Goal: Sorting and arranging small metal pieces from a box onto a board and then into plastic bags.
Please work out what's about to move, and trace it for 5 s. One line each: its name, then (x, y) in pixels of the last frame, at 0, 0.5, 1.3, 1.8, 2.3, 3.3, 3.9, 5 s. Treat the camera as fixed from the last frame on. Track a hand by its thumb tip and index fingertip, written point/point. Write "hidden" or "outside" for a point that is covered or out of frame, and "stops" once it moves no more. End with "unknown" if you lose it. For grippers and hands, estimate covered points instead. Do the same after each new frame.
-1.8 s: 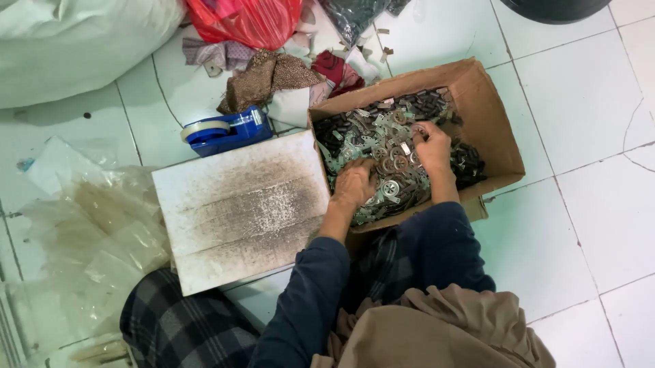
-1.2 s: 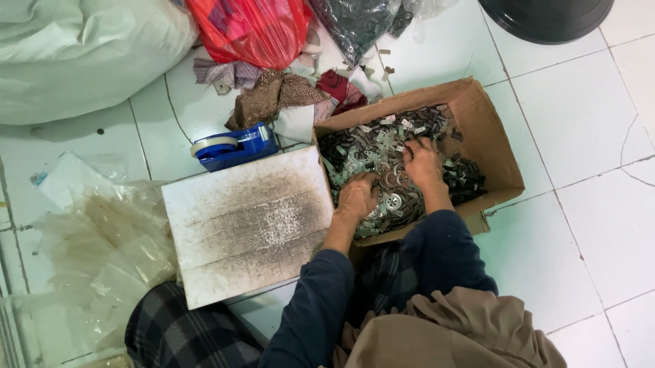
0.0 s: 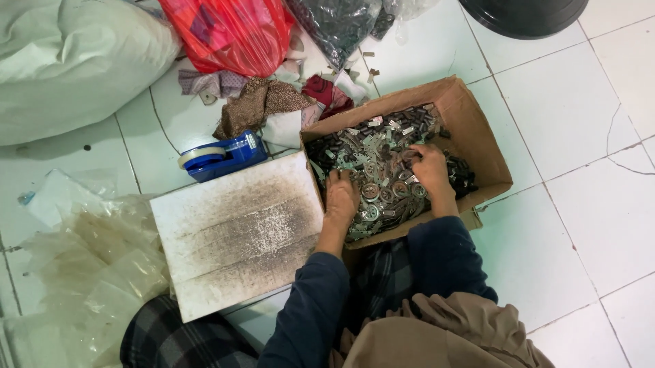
round silver metal piece: hidden hidden hidden hidden hidden hidden (321, 186) (247, 179)
left hand: (356, 184)/(349, 173) (377, 191)/(351, 172) (365, 211)/(357, 192) (353, 194)/(346, 166) (363, 206)/(361, 189) (358, 210)/(369, 193) (301, 211)/(298, 190) (260, 197)/(248, 179)
right hand: (414, 158)/(409, 147) (401, 166)/(396, 149) (388, 199)/(374, 197) (362, 163)/(361, 147) (379, 192)/(376, 180) (377, 195)/(377, 178) (323, 184)/(323, 180) (256, 184)/(246, 171)

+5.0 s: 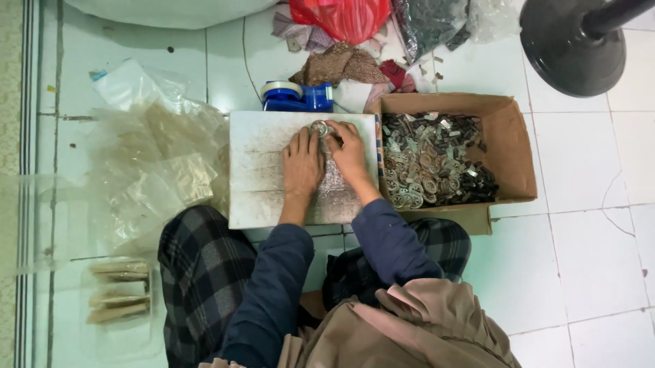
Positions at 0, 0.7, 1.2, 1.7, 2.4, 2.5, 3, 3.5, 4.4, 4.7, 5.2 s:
round copper-toned metal piece: hidden hidden hidden (399, 151) (339, 129) (339, 129) (341, 136) stops
round silver metal piece: hidden hidden hidden hidden hidden hidden hidden hidden hidden (413, 169) (328, 155)
left hand: (319, 151)/(317, 130) (391, 180)/(389, 183) (394, 167)/(392, 167) (399, 153)/(398, 147) (341, 153)/(330, 137) (341, 152)/(331, 135) (345, 153)/(345, 143) (404, 173)/(404, 171) (408, 164)/(407, 165) (409, 172)/(410, 167) (325, 161)/(320, 157)
right hand: (328, 135)/(326, 120) (398, 174)/(399, 165) (412, 177)/(408, 164) (404, 156)/(402, 150) (340, 130)/(346, 119) (340, 130)/(345, 123) (356, 140)/(358, 128) (408, 169)/(406, 159) (416, 164)/(414, 157) (417, 168)/(419, 164) (332, 156)/(336, 149)

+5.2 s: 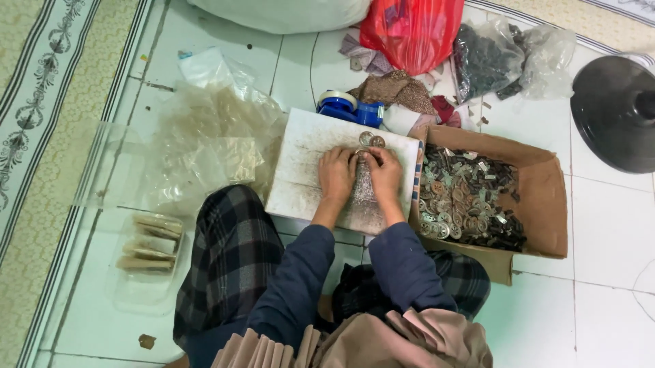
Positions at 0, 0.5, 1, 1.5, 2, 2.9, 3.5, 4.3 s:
left hand: (357, 157)/(353, 153) (356, 152)/(349, 143) (421, 166)/(424, 163) (418, 194)/(412, 193) (420, 193)/(416, 194) (370, 164)/(373, 153) (379, 162)/(383, 148) (423, 193)/(421, 200)
right hand: (364, 155)/(370, 149) (361, 152)/(371, 151) (453, 171)/(449, 172) (415, 198)/(417, 192) (426, 194)/(425, 190) (376, 151)/(382, 146) (417, 155)/(415, 152) (437, 195)/(437, 186)

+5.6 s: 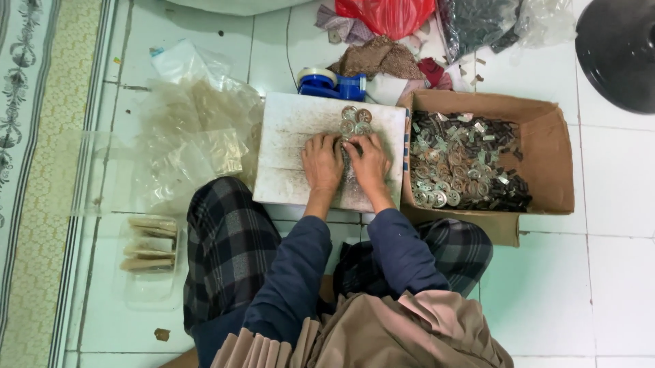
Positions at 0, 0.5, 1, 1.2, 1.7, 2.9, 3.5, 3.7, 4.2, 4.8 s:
round silver metal piece: hidden hidden hidden hidden (450, 174) (370, 151) stops
left hand: (340, 144)/(339, 137) (435, 156)/(441, 151) (424, 181)/(422, 184) (426, 178)/(425, 181) (437, 178)/(442, 176) (364, 164)/(364, 155) (429, 174)/(429, 174) (418, 182)/(413, 182) (420, 182)/(413, 182) (362, 174)/(368, 166)
right hand: (344, 144)/(351, 143) (469, 163)/(469, 159) (438, 186)/(439, 175) (438, 187)/(441, 178) (452, 178)/(454, 171) (368, 153)/(380, 140) (439, 176)/(445, 172) (429, 186)/(431, 179) (425, 187)/(425, 179) (381, 165)/(384, 159)

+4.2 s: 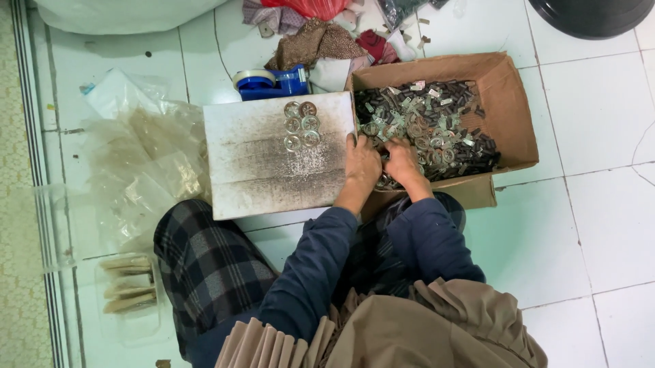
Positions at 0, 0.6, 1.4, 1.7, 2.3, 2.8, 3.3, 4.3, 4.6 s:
round copper-toned metal piece: hidden (317, 152) (300, 154) stops
round silver metal piece: hidden hidden hidden hidden hidden hidden (402, 145) (313, 155) (321, 154)
left hand: (373, 157)/(368, 158) (303, 165)/(307, 155) (351, 145)/(356, 138) (387, 166)/(388, 170) (385, 170)/(384, 163) (385, 167)/(385, 164) (386, 162)/(392, 154) (318, 175)/(315, 164) (374, 152)/(378, 142)
right hand: (384, 160)/(383, 152) (322, 151)/(323, 145) (382, 122)/(384, 117) (421, 139)/(422, 135) (401, 148)/(403, 137) (401, 152)/(405, 141) (403, 144)/(405, 144) (324, 144)/(325, 138) (408, 133)/(407, 127)

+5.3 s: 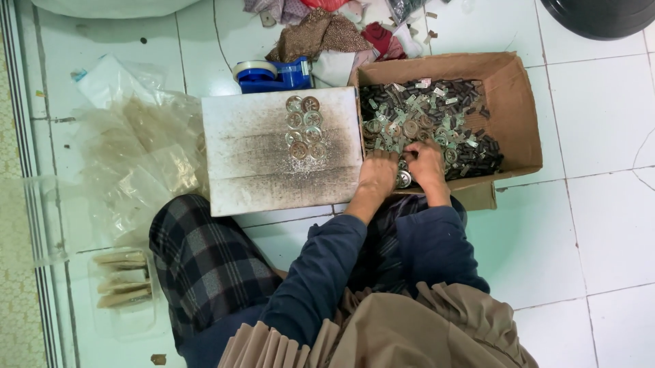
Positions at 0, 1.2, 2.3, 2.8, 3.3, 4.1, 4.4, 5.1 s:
round silver metal piece: hidden hidden hidden (413, 145) (322, 169) (324, 176) stops
left hand: (390, 166)/(390, 159) (292, 182)/(296, 173) (396, 171)/(394, 168) (407, 193)/(403, 172) (300, 186)/(306, 174) (218, 185)/(222, 171) (157, 186)/(153, 169) (159, 150)/(144, 138)
right hand: (404, 155)/(406, 152) (296, 162)/(295, 157) (407, 163)/(404, 153) (410, 144)/(416, 139) (324, 170)/(326, 160) (230, 171)/(223, 168) (186, 173)/(179, 168) (186, 174)/(184, 172)

